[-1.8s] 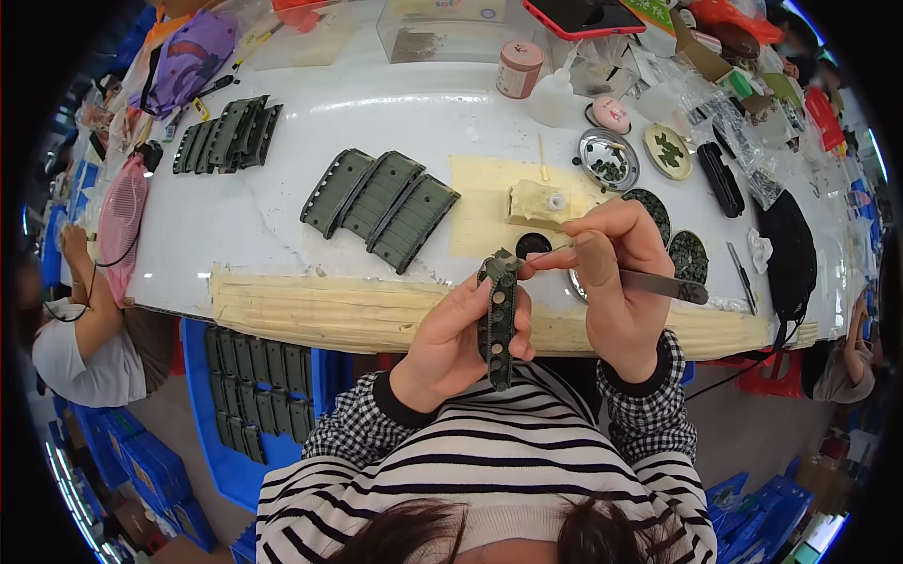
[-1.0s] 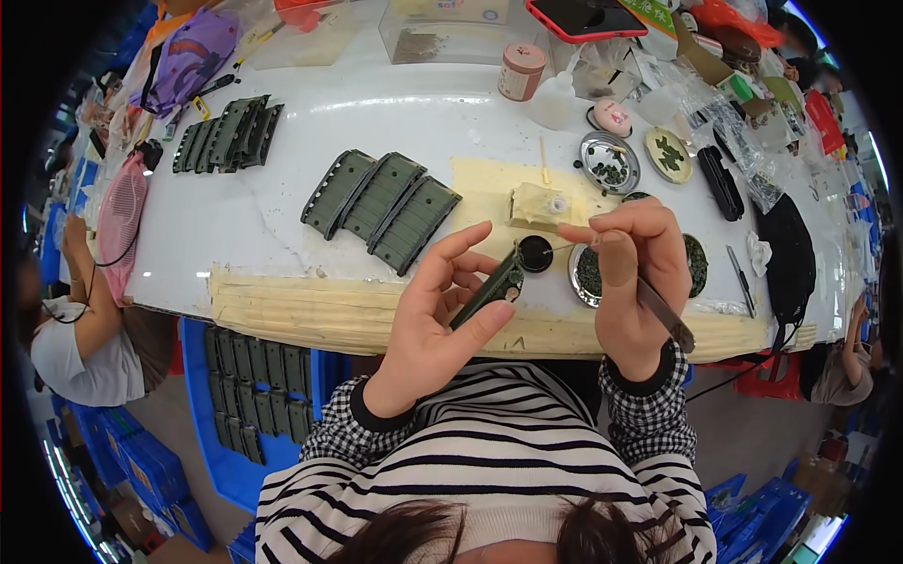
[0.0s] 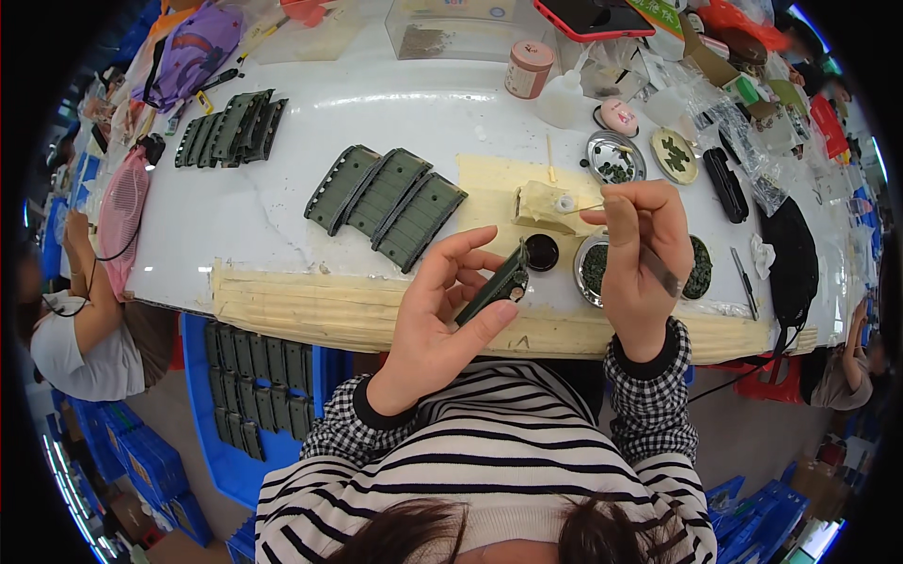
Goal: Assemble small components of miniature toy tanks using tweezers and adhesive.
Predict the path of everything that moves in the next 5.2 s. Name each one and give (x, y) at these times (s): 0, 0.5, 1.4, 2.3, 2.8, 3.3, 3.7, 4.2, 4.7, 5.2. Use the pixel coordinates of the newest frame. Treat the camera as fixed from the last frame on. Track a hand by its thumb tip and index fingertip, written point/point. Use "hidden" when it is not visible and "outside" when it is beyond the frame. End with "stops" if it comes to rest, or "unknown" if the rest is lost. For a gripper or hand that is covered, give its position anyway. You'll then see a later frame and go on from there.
green toy tank hull: (494, 286) (483, 282) (315, 176) (305, 187) (305, 187) (290, 173) stops
metal tweezers: (652, 264) (600, 245) (521, 362) (537, 364) (582, 354) (577, 359) (544, 347) (573, 376) (679, 308) (668, 260)
thin glue applicator needle: (593, 207) (568, 192) stops
green toy tank hull with camouflage end: hidden hidden hidden (240, 110) (450, 304) (436, 253) (454, 297) (468, 303) (452, 284) (477, 287)
green toy tank hull: hidden hidden hidden (226, 118) (478, 296) (460, 246) stops
green toy tank hull: (420, 221) (420, 221) (420, 221) (420, 221) (420, 221) (403, 191) stops
green toy tank hull: (387, 192) (387, 192) (387, 192) (387, 192) (387, 192) (374, 169) stops
green toy tank hull: (341, 188) (341, 188) (341, 188) (341, 188) (341, 188) (328, 168) stops
left hand: (510, 307)/(489, 232) (432, 269)/(485, 239) (304, 164)/(296, 150) (251, 113)/(218, 86) (451, 337)/(479, 252) (455, 288)/(448, 199) (463, 330)/(468, 255) (439, 345)/(467, 243) (444, 284)/(458, 246) (477, 290)/(450, 222)
right hand: (602, 200)/(607, 198) (575, 202)/(586, 169) (485, 329)/(488, 309) (507, 331)/(509, 316) (536, 313)/(538, 291) (532, 321)/(537, 301) (497, 331)/(506, 256) (491, 366)/(535, 281) (721, 298)/(643, 281) (637, 248)/(631, 242)

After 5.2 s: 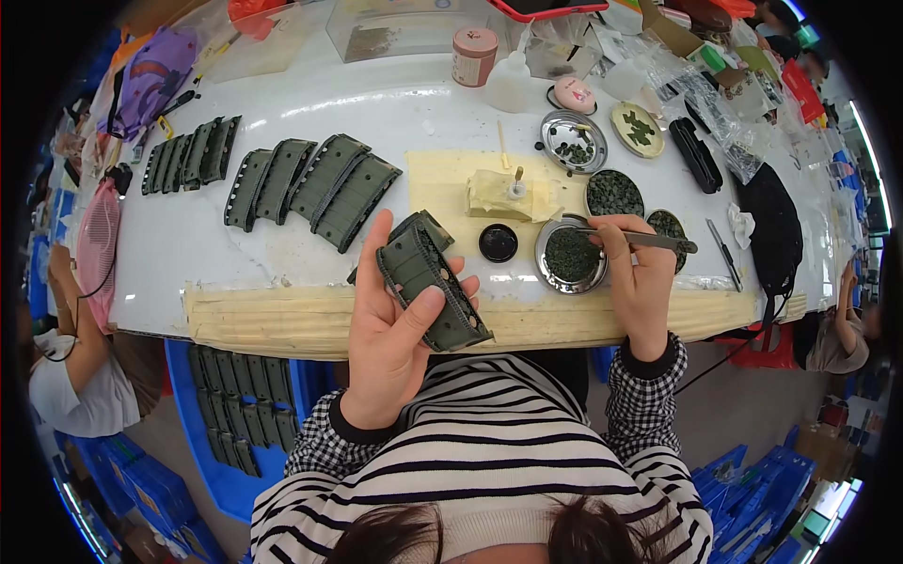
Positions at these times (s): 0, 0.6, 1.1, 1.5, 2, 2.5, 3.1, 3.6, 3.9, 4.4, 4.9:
metal tweezers: (638, 238) (640, 275) (576, 323) (568, 339) (566, 342) (563, 344) (607, 287) (573, 259) (580, 264) (575, 308) (572, 306)
green toy tank hull with camouflage end: (433, 286) (458, 286) (479, 292) (480, 295) (480, 295) (479, 294) (443, 272) (403, 278) (395, 277) (405, 277) (406, 278)
left hand: (431, 290)/(401, 222) (449, 284)/(473, 286) (451, 274)/(475, 299) (449, 268)/(471, 299) (449, 268)/(470, 299) (448, 267)/(472, 296) (445, 277)/(407, 200) (397, 274)/(393, 225) (382, 266)/(378, 225) (389, 266)/(400, 231) (392, 266)/(402, 231)
right hand: (603, 229)/(597, 223) (600, 261)/(588, 245) (505, 333)/(500, 297) (498, 355)/(493, 301) (496, 356)/(492, 302) (494, 358)/(488, 302) (564, 268)/(544, 258) (531, 248)/(526, 243) (537, 252)/(529, 247) (518, 306)/(499, 285) (511, 304)/(495, 287)

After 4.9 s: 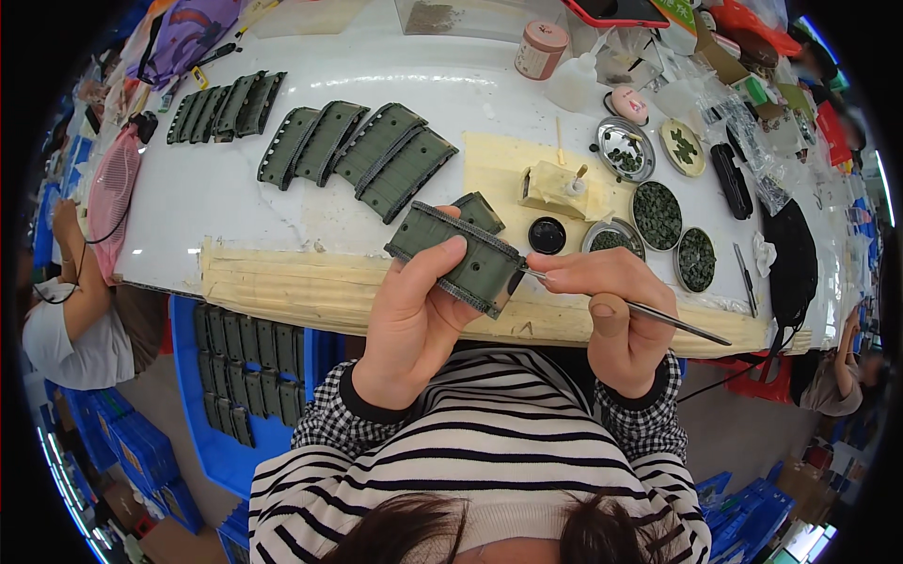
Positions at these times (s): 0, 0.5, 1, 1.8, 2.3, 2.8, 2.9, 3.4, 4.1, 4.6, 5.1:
metal tweezers: (628, 306) (626, 306) (624, 306) (615, 320) (615, 318) (609, 341) (607, 344) (601, 355) (590, 358) (652, 338) (639, 347)
green toy tank hull with camouflage end: (456, 258) (455, 258) (455, 258) (453, 258) (453, 259) (456, 266) (455, 266) (456, 270) (457, 269) (455, 246) (466, 218)
left hand: (445, 244)/(456, 210) (448, 243)/(456, 211) (449, 241)/(457, 212) (452, 242)/(454, 212) (451, 244)/(453, 209) (447, 248)/(454, 213) (446, 249)/(453, 214) (447, 256)/(450, 219) (450, 258)/(449, 219) (405, 231)/(448, 183) (397, 198)/(500, 192)
right hand: (570, 297)/(555, 278) (570, 297)/(554, 278) (571, 298)/(553, 276) (558, 302)/(549, 281) (563, 297)/(551, 280) (553, 332)/(548, 298) (552, 333)/(548, 300) (547, 333)/(546, 302) (542, 336)/(545, 304) (649, 365)/(605, 297) (623, 363)/(591, 307)

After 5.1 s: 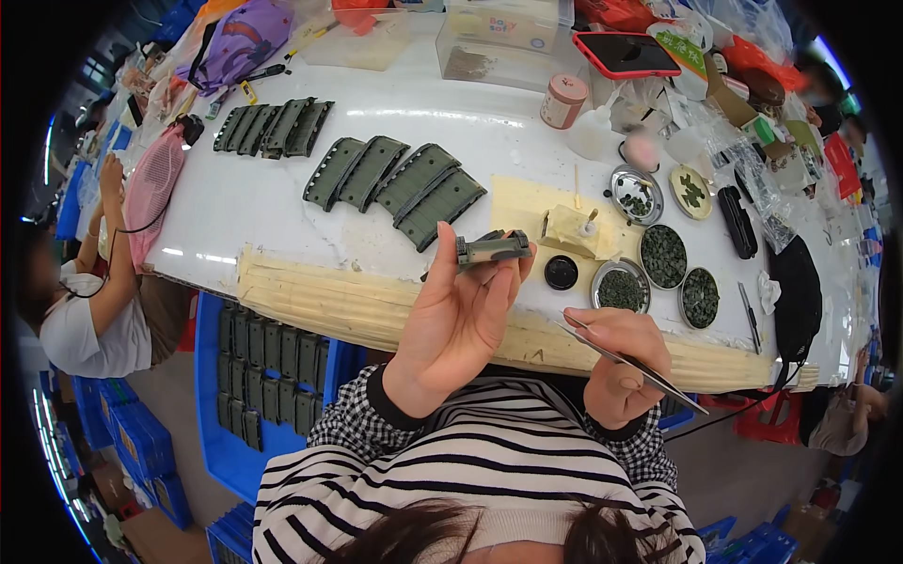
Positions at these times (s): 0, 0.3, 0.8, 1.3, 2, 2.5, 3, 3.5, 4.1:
metal tweezers: (635, 367) (643, 367) (665, 294) (664, 292) (670, 294) (602, 369) (615, 343) (620, 342) (620, 300)
green toy tank hull with camouflage end: (491, 251) (491, 256) (491, 288) (497, 292) (514, 303) (530, 307) (530, 302) (529, 300) (485, 267)
left hand: (432, 229)/(522, 230) (434, 234)/(512, 226) (493, 292)/(497, 244) (499, 294)/(479, 230) (508, 291)/(525, 283) (521, 288)/(536, 310) (517, 283)/(542, 294) (516, 286)/(542, 291) (453, 256)/(459, 204)
right hand: (619, 380)/(594, 332) (628, 356)/(605, 317) (640, 277)/(636, 274) (642, 275)/(638, 271) (640, 278)/(640, 270) (550, 363)/(557, 317) (567, 336)/(568, 304) (576, 325)/(569, 302) (587, 282)/(585, 280)

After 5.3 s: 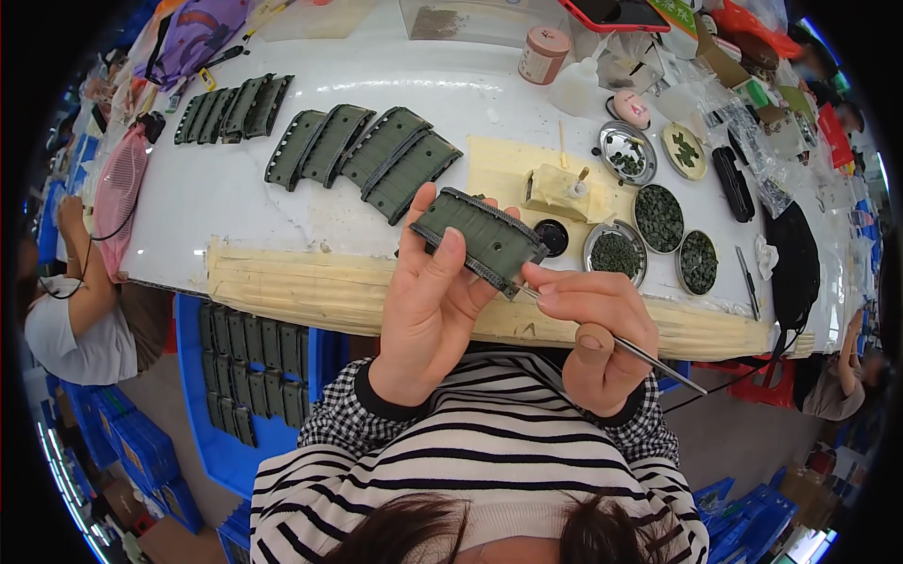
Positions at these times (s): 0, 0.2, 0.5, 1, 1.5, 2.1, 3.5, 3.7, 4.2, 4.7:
metal tweezers: (612, 338) (611, 338) (610, 337) (602, 346) (603, 351) (603, 352) (602, 348) (601, 348) (646, 334) (648, 339)
green toy tank hull with camouflage end: (478, 240) (478, 240) (478, 239) (476, 239) (474, 238) (474, 239) (475, 240) (478, 241) (484, 244) (485, 203)
right hand: (560, 318)/(546, 297) (559, 317)/(546, 296) (558, 315)/(543, 295) (545, 323)/(539, 301) (548, 327)/(541, 300) (547, 329)/(542, 303) (559, 326)/(543, 303) (558, 325)/(543, 302) (677, 357)/(600, 299) (658, 369)/(620, 287)

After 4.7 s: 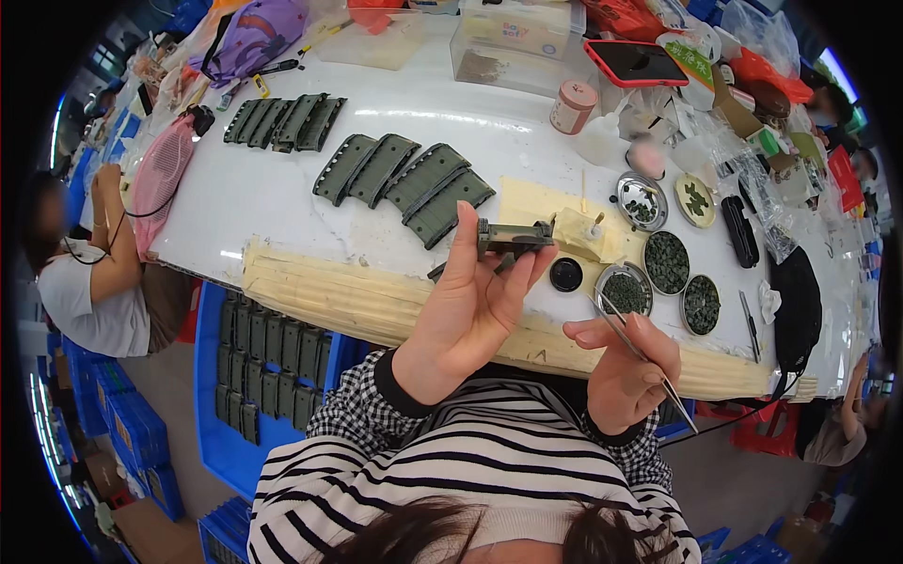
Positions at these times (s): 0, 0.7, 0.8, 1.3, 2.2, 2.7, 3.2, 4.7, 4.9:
metal tweezers: (646, 362) (629, 347) (639, 353) (610, 384) (673, 284) (706, 313) (648, 372) (604, 379) (620, 376)
green toy tank hull with camouflage end: (514, 238) (561, 313) (559, 333) (549, 424) (522, 333) (522, 321) (534, 335) stops
left hand: (454, 206)/(528, 229) (481, 270)/(537, 276) (489, 287)/(541, 280) (513, 465)/(570, 409) (528, 346)/(539, 303) (532, 338)/(537, 294) (538, 356)/(546, 309) stops
right hand: (653, 388)/(624, 317) (545, 327)/(618, 322) (558, 344)/(627, 334) (563, 433)/(601, 398) (663, 275)/(664, 263) (680, 282)/(681, 270) (592, 323)/(594, 305) (579, 327)/(573, 300) (581, 324)/(577, 301)

